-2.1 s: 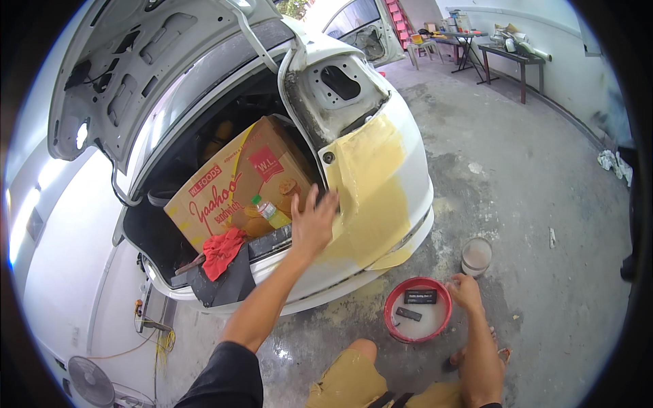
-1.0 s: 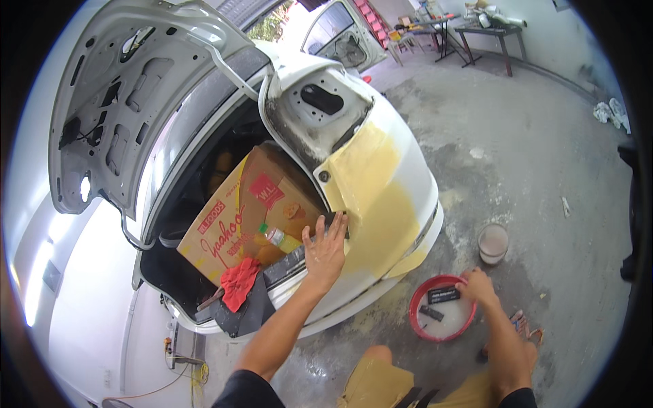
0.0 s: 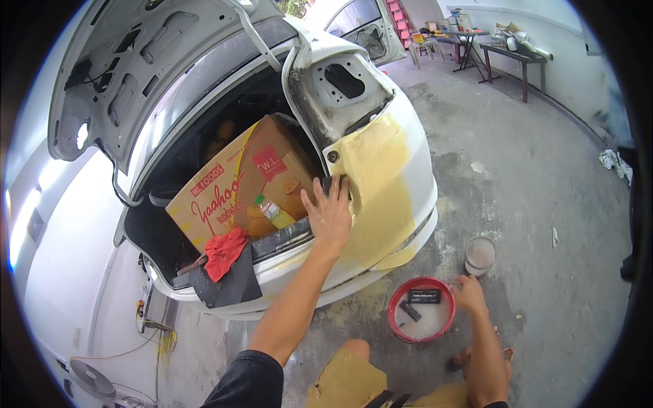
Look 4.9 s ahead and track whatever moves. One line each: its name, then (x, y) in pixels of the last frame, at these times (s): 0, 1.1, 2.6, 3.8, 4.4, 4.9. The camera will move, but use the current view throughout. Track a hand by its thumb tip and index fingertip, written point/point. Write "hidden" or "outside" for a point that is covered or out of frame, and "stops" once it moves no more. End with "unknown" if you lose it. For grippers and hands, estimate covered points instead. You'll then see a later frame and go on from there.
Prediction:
small dark piece of sandpaper: (333, 186) (335, 187) (331, 167) (330, 162) (328, 164) (333, 187)
left hand: (337, 209)/(343, 184) (342, 203)/(338, 187) (340, 195)/(338, 176) (341, 190)/(340, 167) stops
right hand: (449, 290)/(455, 282) (449, 286)/(455, 278) (461, 284)/(466, 275) (457, 288)/(462, 278) stops

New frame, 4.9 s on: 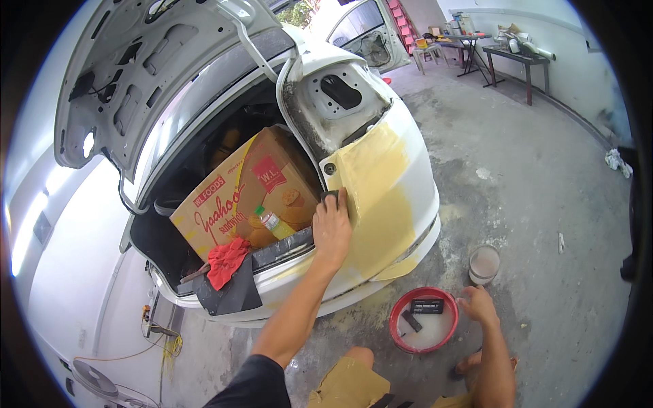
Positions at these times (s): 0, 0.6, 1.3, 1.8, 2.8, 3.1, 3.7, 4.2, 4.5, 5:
small dark piece of sandpaper: (332, 198) (328, 217) (324, 190) (331, 205) (319, 186) (318, 187) (320, 184) (322, 186) (321, 198) (326, 211)
left hand: (337, 203)/(337, 181) (334, 219)/(338, 194) (322, 214)/(340, 190) (319, 226)/(338, 214) (316, 211)/(338, 200) (312, 211)/(332, 201) (314, 214)/(333, 204) (315, 213)/(335, 199) (312, 212)/(334, 199) (308, 215)/(334, 207)
right hand: (460, 301)/(465, 292) (462, 303)/(467, 294) (464, 307)/(468, 296) (462, 311)/(467, 300) (450, 316)/(454, 303) stops

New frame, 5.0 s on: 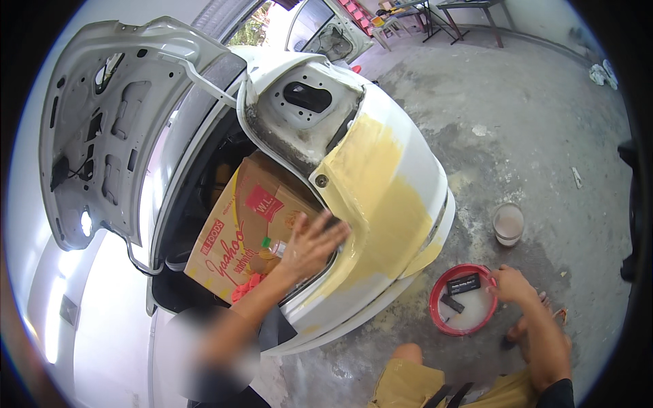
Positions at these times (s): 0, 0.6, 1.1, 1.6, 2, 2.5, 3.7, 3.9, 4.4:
small dark piece of sandpaper: (333, 223) (313, 190) (319, 194) (325, 205) (342, 222) (342, 219) (327, 193) (342, 231) (335, 209)
left hand: (315, 233)/(339, 217) (314, 227)/(336, 212) (317, 225)/(339, 212) (320, 232)/(341, 212) (337, 233)/(344, 207) (346, 227)/(336, 202) (334, 226)/(335, 198) (336, 237)/(343, 208) (341, 234)/(336, 211)

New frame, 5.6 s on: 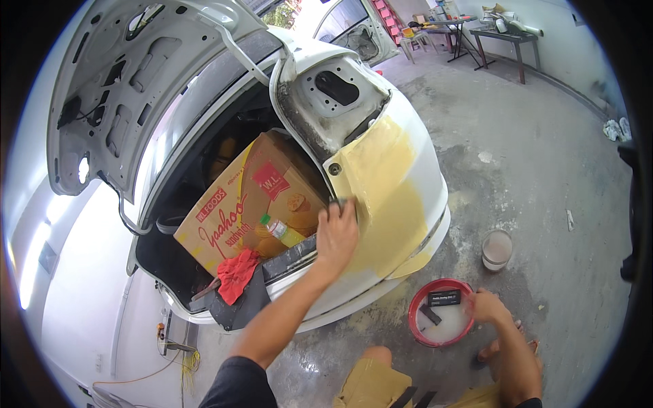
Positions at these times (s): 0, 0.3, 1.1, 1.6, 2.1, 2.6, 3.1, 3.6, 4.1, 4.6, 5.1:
small dark piece of sandpaper: (342, 205) (341, 209) (334, 178) (335, 200) (329, 226) (330, 171) (331, 177) (324, 179) (334, 183) stops
left hand: (348, 214)/(347, 196) (349, 215)/(349, 194) (350, 205)/(345, 184) (345, 206)/(342, 180) (327, 249)/(337, 227) (340, 185)/(338, 163) (341, 196)/(336, 166) (335, 174)/(321, 176) (342, 177)/(331, 183) (339, 174)/(328, 180) (344, 179)/(333, 188)
right hand: (466, 314)/(468, 301) (467, 310)/(469, 299) (466, 309)/(468, 297) (464, 310)/(465, 298) (470, 307)/(472, 295) (460, 307)/(462, 296) (469, 298)/(470, 285) (472, 295)/(475, 282) (476, 296)/(478, 282) (476, 299)/(479, 284) (472, 301)/(474, 287)

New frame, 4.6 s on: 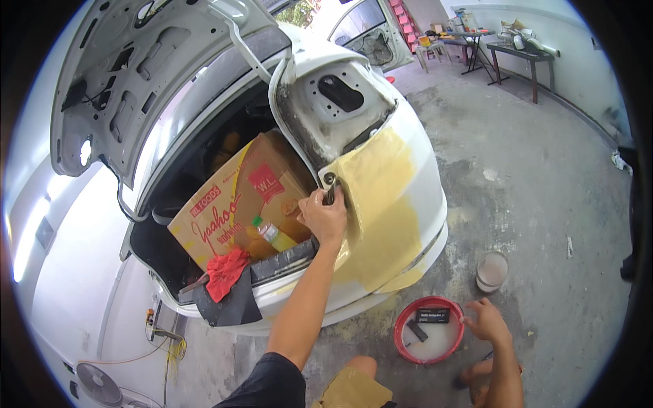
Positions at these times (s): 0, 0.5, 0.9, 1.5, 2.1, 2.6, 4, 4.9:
small dark piece of sandpaper: (331, 195) (331, 192) (330, 187) (332, 198) (331, 184) (331, 184) (329, 177) (321, 182)
left hand: (336, 183)/(324, 187) (341, 187)/(329, 195) (339, 181)/(327, 188) (340, 185)/(327, 189) (340, 183)/(329, 188) (339, 182)/(332, 194) (338, 181)/(326, 187) (322, 188)/(320, 160)
right hand: (464, 322)/(469, 307) (459, 324)/(463, 309) (457, 325)/(460, 311) (453, 325)/(456, 312) stops

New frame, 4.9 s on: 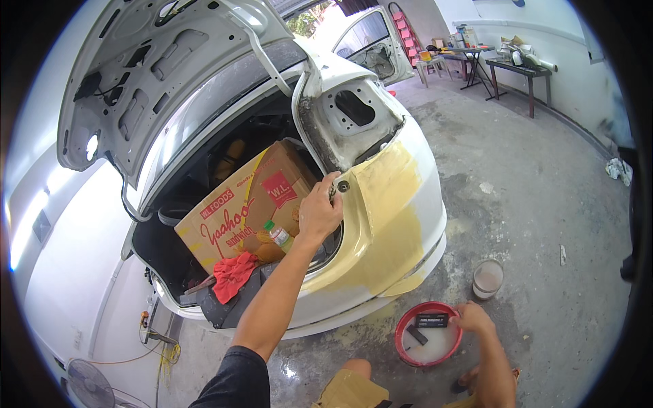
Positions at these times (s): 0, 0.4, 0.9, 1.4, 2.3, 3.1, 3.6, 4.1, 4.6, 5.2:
small dark piece of sandpaper: (334, 190) (349, 217) (332, 177) (342, 195) (348, 238) (325, 198) (339, 214) (332, 199) (334, 196) (335, 206)
left hand: (335, 195)/(333, 169) (344, 224)/(351, 196) (338, 176)/(331, 175) (351, 196)/(339, 200) (353, 223)/(335, 236) (328, 202)/(324, 196) (332, 228)/(345, 213) (330, 221)/(341, 208) (332, 219)/(340, 204) (340, 226)/(348, 216)

